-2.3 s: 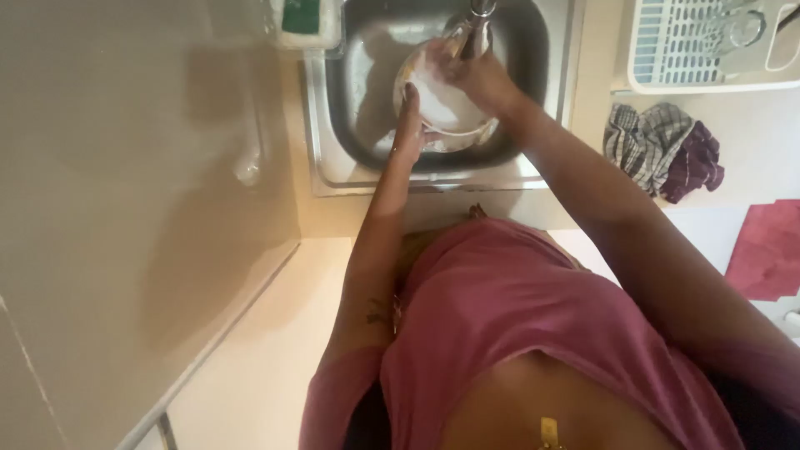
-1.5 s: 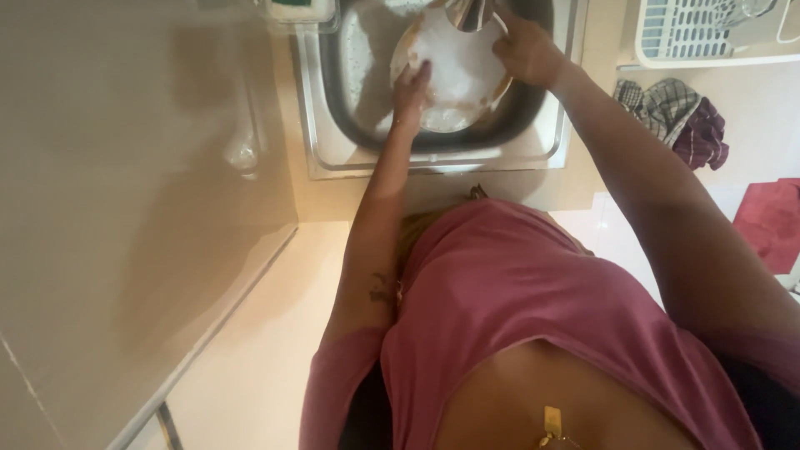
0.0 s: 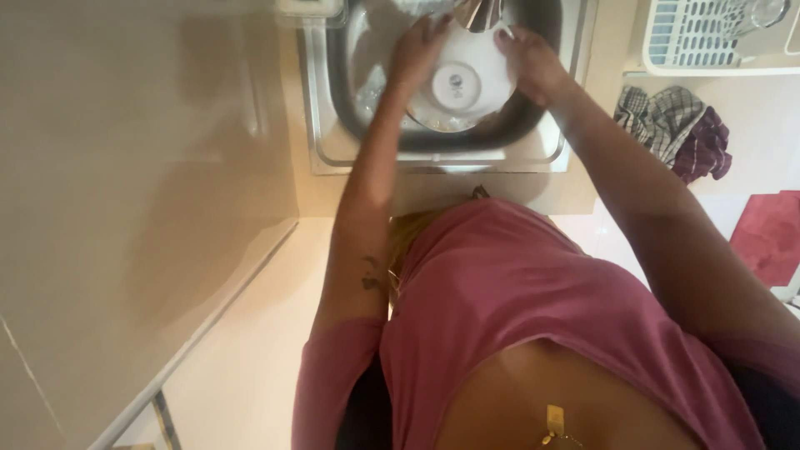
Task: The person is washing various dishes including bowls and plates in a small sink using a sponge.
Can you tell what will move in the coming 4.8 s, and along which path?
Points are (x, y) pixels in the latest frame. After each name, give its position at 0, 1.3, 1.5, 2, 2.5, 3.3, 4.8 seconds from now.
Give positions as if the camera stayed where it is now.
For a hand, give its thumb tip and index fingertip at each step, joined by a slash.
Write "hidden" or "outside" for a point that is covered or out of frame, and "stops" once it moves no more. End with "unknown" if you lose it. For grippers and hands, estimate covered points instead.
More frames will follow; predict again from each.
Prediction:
white bowl with orange rim pattern: (465, 72) (457, 36) (456, 50) (448, 57) (444, 49) (457, 46) (462, 66)
left hand: (447, 14)/(440, 7) (441, 36)/(417, 32) (421, 49)/(429, 47) (414, 49)/(416, 49) (398, 55)/(414, 55) (457, 58)/(458, 67) (425, 44)/(430, 71)
right hand: (500, 35)/(492, 38) (451, 72)/(454, 61) (449, 70)/(445, 55) (446, 8)/outside unknown

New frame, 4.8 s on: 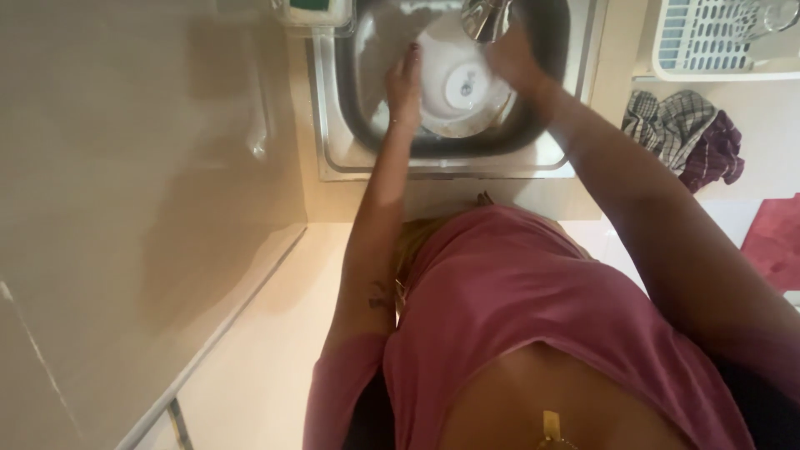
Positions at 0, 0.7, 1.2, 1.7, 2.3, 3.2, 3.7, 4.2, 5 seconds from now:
white bowl with orange rim pattern: (456, 69) (447, 76) (454, 51) (451, 90) (442, 63) (453, 113) (446, 120) (440, 127) (402, 128)
left hand: (419, 47)/(426, 73) (406, 52)/(410, 55) (423, 64)/(428, 64) (418, 83)/(428, 79) (403, 56)/(410, 65) (419, 92)/(433, 97) (431, 111)/(432, 102) (427, 127)/(451, 99) (380, 124)/(403, 91)
right hand: (473, 35)/(469, 22) (489, 42)/(478, 36) (445, 84)/(445, 68) (466, 15)/(451, 11) (442, 107)/(437, 92) (456, 147)/(447, 135) (458, 17)/outside (477, 26)/(479, 5) (473, 145)/(484, 119)

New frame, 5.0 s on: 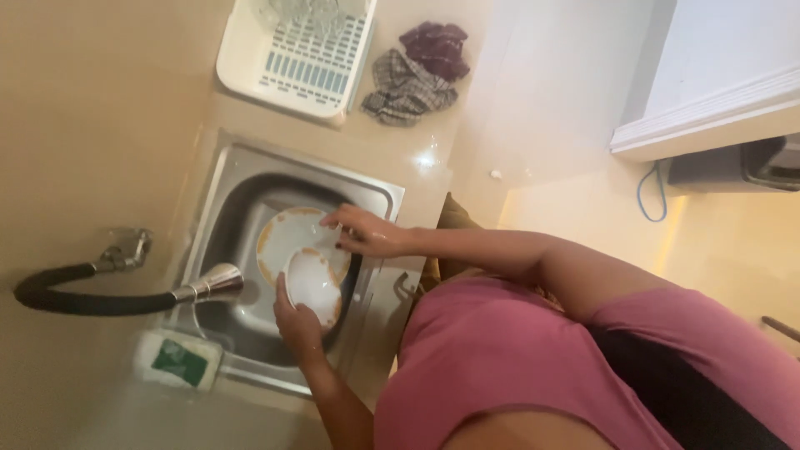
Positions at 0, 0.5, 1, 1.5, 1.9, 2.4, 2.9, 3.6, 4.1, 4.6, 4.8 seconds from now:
white bowl with orange rim pattern: (311, 288) (294, 281) (319, 286) (307, 293) (305, 284) (303, 269) (300, 259) (313, 233) (311, 243) (342, 237) (336, 243)
black and white checkered cloth: (408, 90) (408, 90) (408, 90) (408, 90) (408, 90) (453, 105) (305, 225) (307, 236) (287, 226) (290, 246) (281, 245)
left hand: (300, 307)/(282, 276) (283, 302)/(257, 278) (318, 314)/(307, 311) (307, 320)/(289, 312) (298, 306)/(267, 281) (297, 296)/(261, 273) (286, 273)/(276, 273) (285, 260)/(289, 250) (289, 263)/(295, 255) (312, 259)/(309, 253) (310, 259)/(301, 250)
right hand: (345, 245)/(328, 226) (369, 269)/(357, 263) (312, 284)/(308, 282) (365, 224)/(351, 213) (458, 123)/(458, 94) (447, 118)/(444, 105) (324, 244)/(280, 204) (310, 238)/(278, 226) (320, 259)/(277, 229) (329, 219)/(298, 185) (333, 265)/(291, 234)

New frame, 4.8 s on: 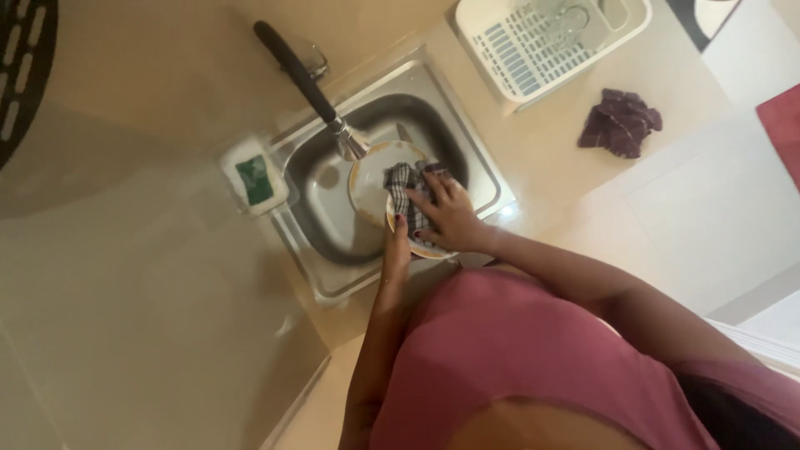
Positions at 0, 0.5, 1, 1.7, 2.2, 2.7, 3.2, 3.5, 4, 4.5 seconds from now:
white bowl with orange rim pattern: (426, 217) (416, 207) (411, 204) (410, 203) (401, 208) (412, 217) (410, 213) (413, 216) (410, 214) (429, 211)
black and white checkered cloth: (415, 198) (437, 185) (442, 219) (489, 177) (431, 178) (441, 182) (443, 191) (458, 200) (473, 152) (447, 169)
left hand: (401, 216)/(395, 204) (384, 208)/(387, 203) (371, 201)/(385, 201) (354, 204)/(382, 189) (384, 203)/(379, 195) (385, 207)/(394, 209) (389, 205)/(396, 203) (386, 206)/(389, 208) (387, 205)/(388, 206) (407, 202)/(410, 198)
right hand: (420, 234)/(409, 190) (413, 200)/(416, 167) (420, 247)/(411, 222) (442, 182)/(427, 182) (410, 204)/(401, 179) (411, 191)/(401, 164) (407, 199)/(393, 167) (426, 196)/(424, 156) (449, 156)/(458, 141) (419, 198)/(433, 158)

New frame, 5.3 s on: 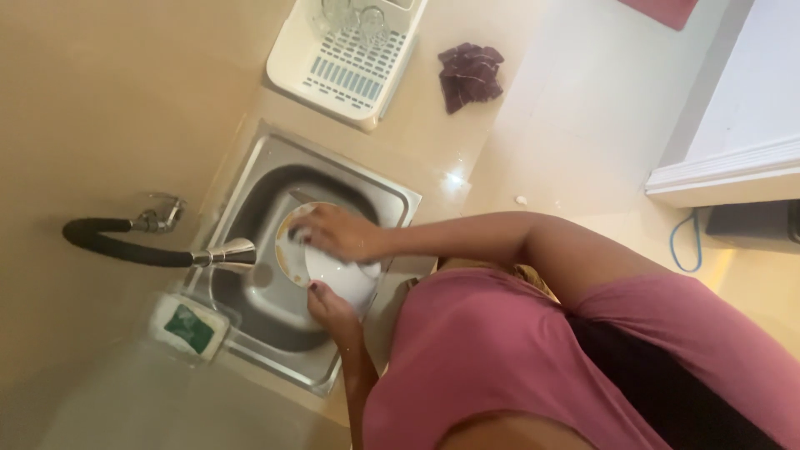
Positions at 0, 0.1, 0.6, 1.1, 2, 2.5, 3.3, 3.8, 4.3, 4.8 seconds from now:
white bowl with orange rim pattern: (342, 270) (338, 273) (332, 271) (336, 265) (343, 279) (345, 277) (342, 276) (350, 238) (330, 240) (350, 235)
black and white checkered cloth: (319, 240) (322, 251) (320, 247) (315, 221) (307, 256) (309, 255) (302, 250) (298, 228) (298, 237) (284, 225)
left hand: (312, 281)/(329, 284) (312, 281)/(325, 280) (295, 286)/(303, 265) (303, 283)/(310, 268) (305, 286)/(313, 268) (310, 286)/(317, 270) (327, 280)/(324, 279) (312, 256)/(325, 242) (293, 263)/(303, 237) (312, 254)/(313, 241)
right hand: (305, 234)/(290, 224) (303, 265)/(285, 252) (314, 256)/(295, 236) (313, 231)/(300, 211) (312, 276)/(286, 252) (306, 266)/(286, 254) (305, 252)/(287, 236) (305, 238)/(278, 214) (305, 253)/(276, 233) (287, 227)/(268, 205)

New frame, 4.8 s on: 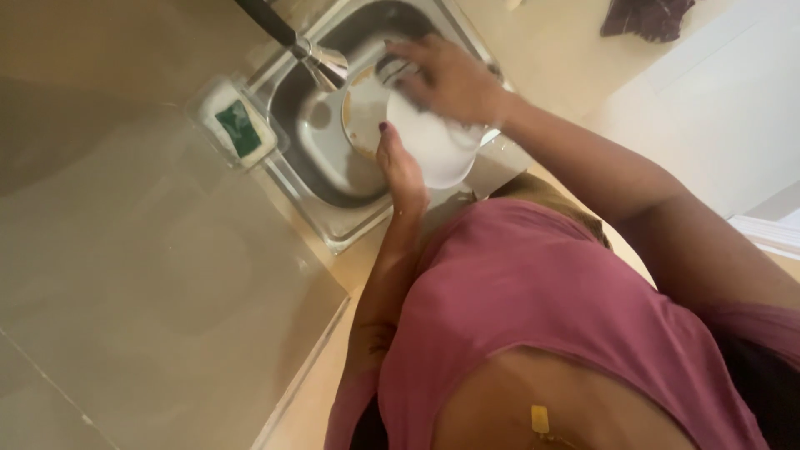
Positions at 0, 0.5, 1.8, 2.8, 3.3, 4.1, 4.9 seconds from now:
white bowl with orange rim pattern: (431, 135) (434, 103) (628, 79) (574, 5) (544, 120) (493, 157) (533, 76)
black and white checkered cloth: (406, 75) (450, 130) (527, 78) (549, 117) (586, 178) (547, 111) (545, 65)
left hand: (387, 130)/(390, 120) (367, 126)/(400, 104) (549, 115)/(550, 69) (524, 94)/(520, 84) (477, 139)/(520, 113) (452, 174)/(465, 163) (490, 82)/(487, 76)
right hand: (399, 81)/(390, 45) (432, 164)/(418, 147) (703, 75)/(671, 61) outside (581, 158)/(574, 163) (555, 137)/(537, 125) (555, 90)/(557, 34)

